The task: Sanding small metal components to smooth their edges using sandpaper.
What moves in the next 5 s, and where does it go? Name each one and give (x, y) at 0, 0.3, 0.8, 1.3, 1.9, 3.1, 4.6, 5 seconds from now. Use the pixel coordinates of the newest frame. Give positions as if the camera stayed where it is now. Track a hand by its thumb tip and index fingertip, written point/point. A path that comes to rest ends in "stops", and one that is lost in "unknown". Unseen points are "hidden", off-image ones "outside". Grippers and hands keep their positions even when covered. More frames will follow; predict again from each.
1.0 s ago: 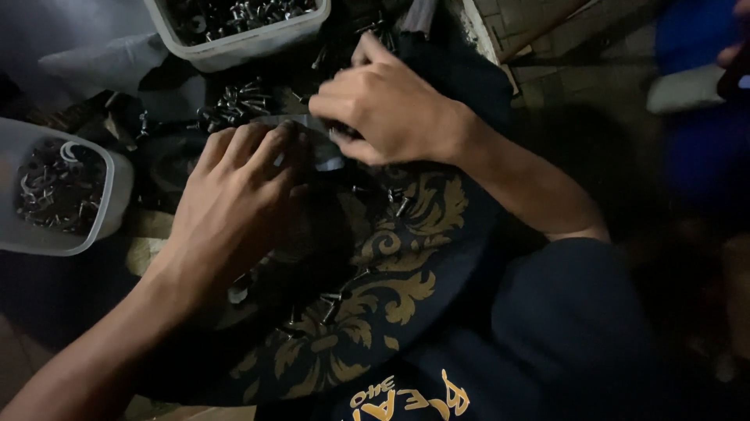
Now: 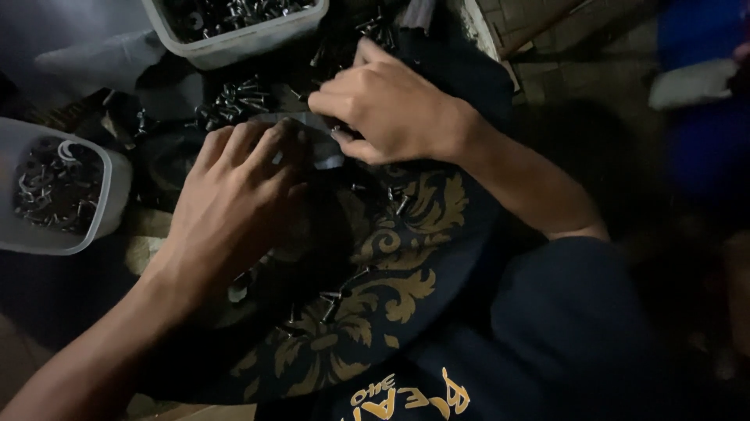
left hand: (297, 186)/(304, 153) (302, 186)/(309, 151) (306, 187)/(304, 147) (301, 191)/(301, 138) (293, 186)/(299, 140) (299, 189)/(301, 141) (288, 187)/(297, 151) (291, 190)/(297, 152)

